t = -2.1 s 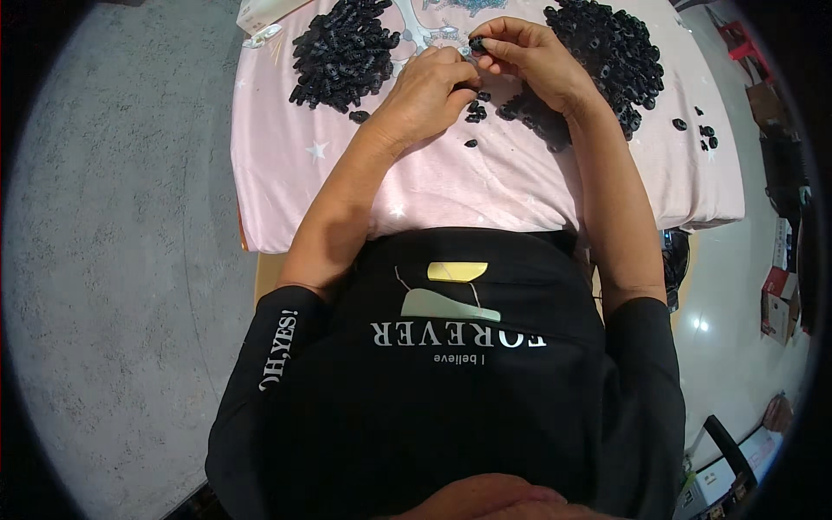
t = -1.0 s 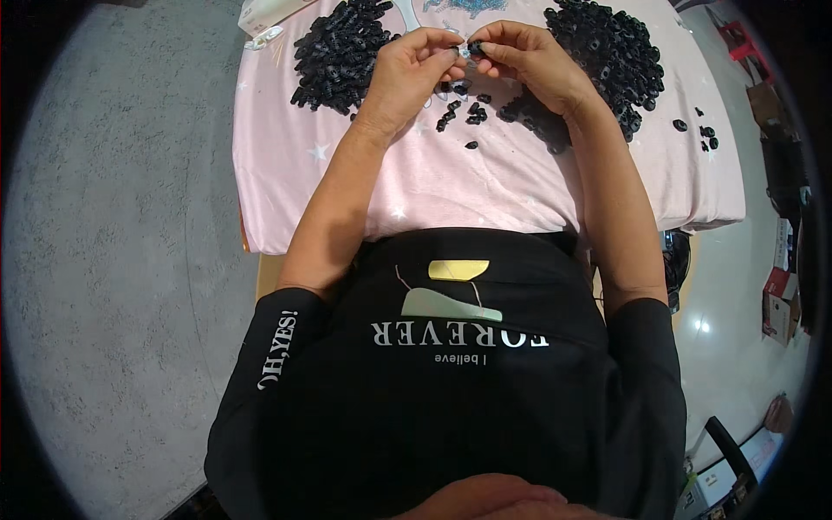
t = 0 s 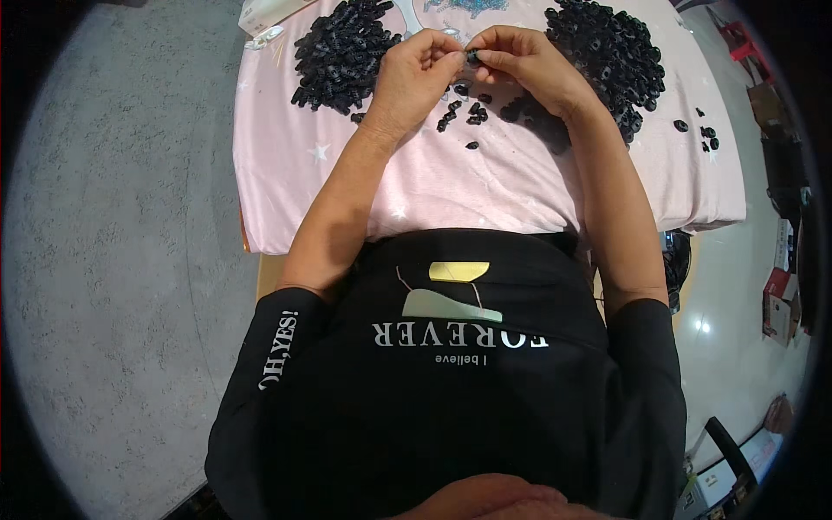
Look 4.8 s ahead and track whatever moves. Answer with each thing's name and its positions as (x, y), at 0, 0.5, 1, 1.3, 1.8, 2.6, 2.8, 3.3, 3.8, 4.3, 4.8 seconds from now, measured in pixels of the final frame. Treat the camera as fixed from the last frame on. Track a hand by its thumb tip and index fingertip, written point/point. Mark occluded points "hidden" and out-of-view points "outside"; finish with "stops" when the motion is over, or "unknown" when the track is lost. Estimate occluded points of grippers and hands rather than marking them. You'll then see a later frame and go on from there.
left hand: (461, 59)/(462, 54) (461, 54)/(463, 53) (461, 54)/(468, 69) (459, 56)/(468, 66) (460, 59)/(467, 70) (462, 61)/(470, 76) (464, 61)/(472, 77) (459, 58)/(465, 74) (457, 52)/(461, 71) (470, 67)/(457, 54) (472, 66)/(460, 51)

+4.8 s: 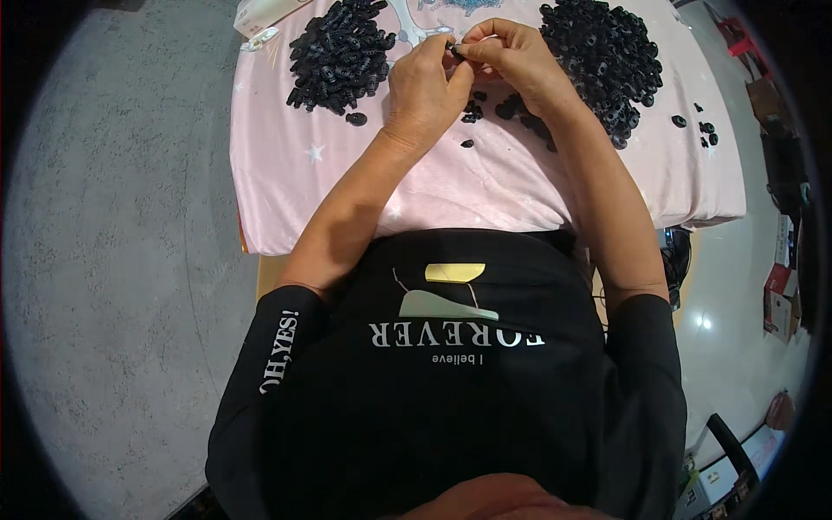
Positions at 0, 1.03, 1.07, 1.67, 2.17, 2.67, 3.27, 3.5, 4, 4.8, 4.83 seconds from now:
black oval plastic shell: (455, 52) (451, 54) (451, 54) (426, 35) (363, 51) hidden hidden hidden hidden hidden hidden
black oval plastic shell: (504, 110) (504, 110) (504, 110) (504, 110) (504, 110) (504, 110) (505, 110) (504, 110) (464, 56) (481, 36) (481, 37)
left hand: (466, 64)/(454, 49) (462, 61)/(457, 46) (462, 61)/(457, 45) (422, 38)/(421, 37) (374, 45)/(375, 46) (409, 49)/(414, 42) (497, 110)/(494, 96) (500, 117)/(496, 103) (463, 65)/(456, 54) (466, 78)/(468, 71) (468, 81)/(469, 73)
right hand: (461, 46)/(465, 45) (453, 47)/(456, 53) (453, 48)/(456, 54) (480, 24)/(473, 30) (501, 16)/(493, 17) (498, 18)/(490, 19) (499, 18)/(491, 19) (497, 18)/(491, 19) (472, 39)/(468, 39) (489, 28)/(475, 28) (488, 28)/(474, 28)

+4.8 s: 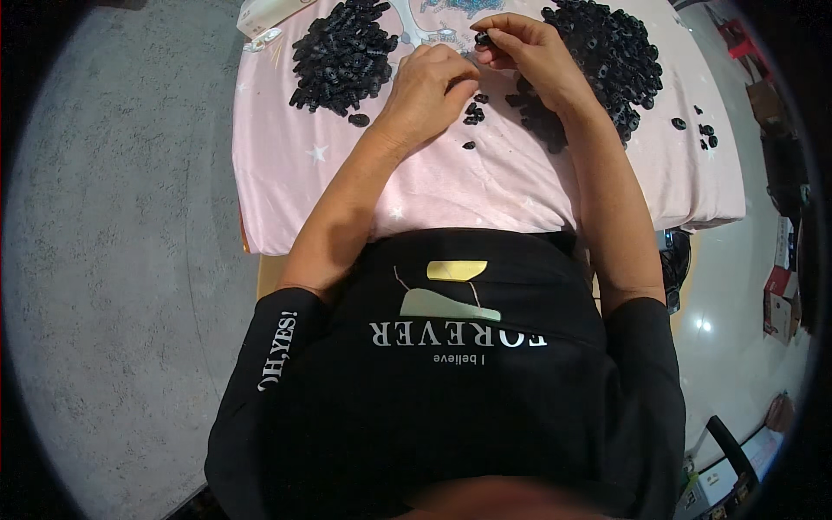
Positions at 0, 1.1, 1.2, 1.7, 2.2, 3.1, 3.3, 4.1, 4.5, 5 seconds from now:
left hand: (470, 83)/(470, 75) (483, 100)/(477, 91) (483, 100)/(476, 92) (471, 83)/(465, 78) (467, 75)/(474, 69) (462, 64)/(470, 62) (462, 65)/(472, 63) (463, 67)/(464, 60) stops

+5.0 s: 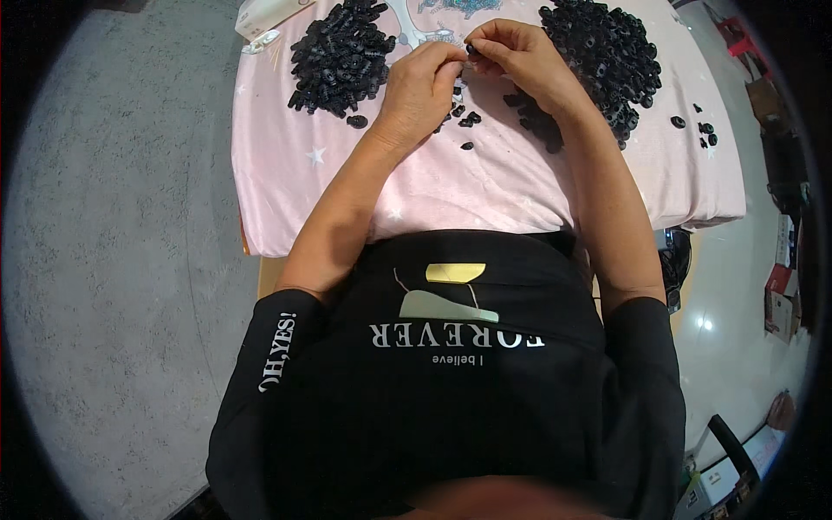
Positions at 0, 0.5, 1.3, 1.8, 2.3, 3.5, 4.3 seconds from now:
left hand: (455, 63)/(462, 59) (459, 66)/(467, 60) (443, 51)/(453, 45) (451, 55)/(460, 49) (454, 56)/(460, 49) (451, 54)/(456, 42) (447, 52)/(454, 42)

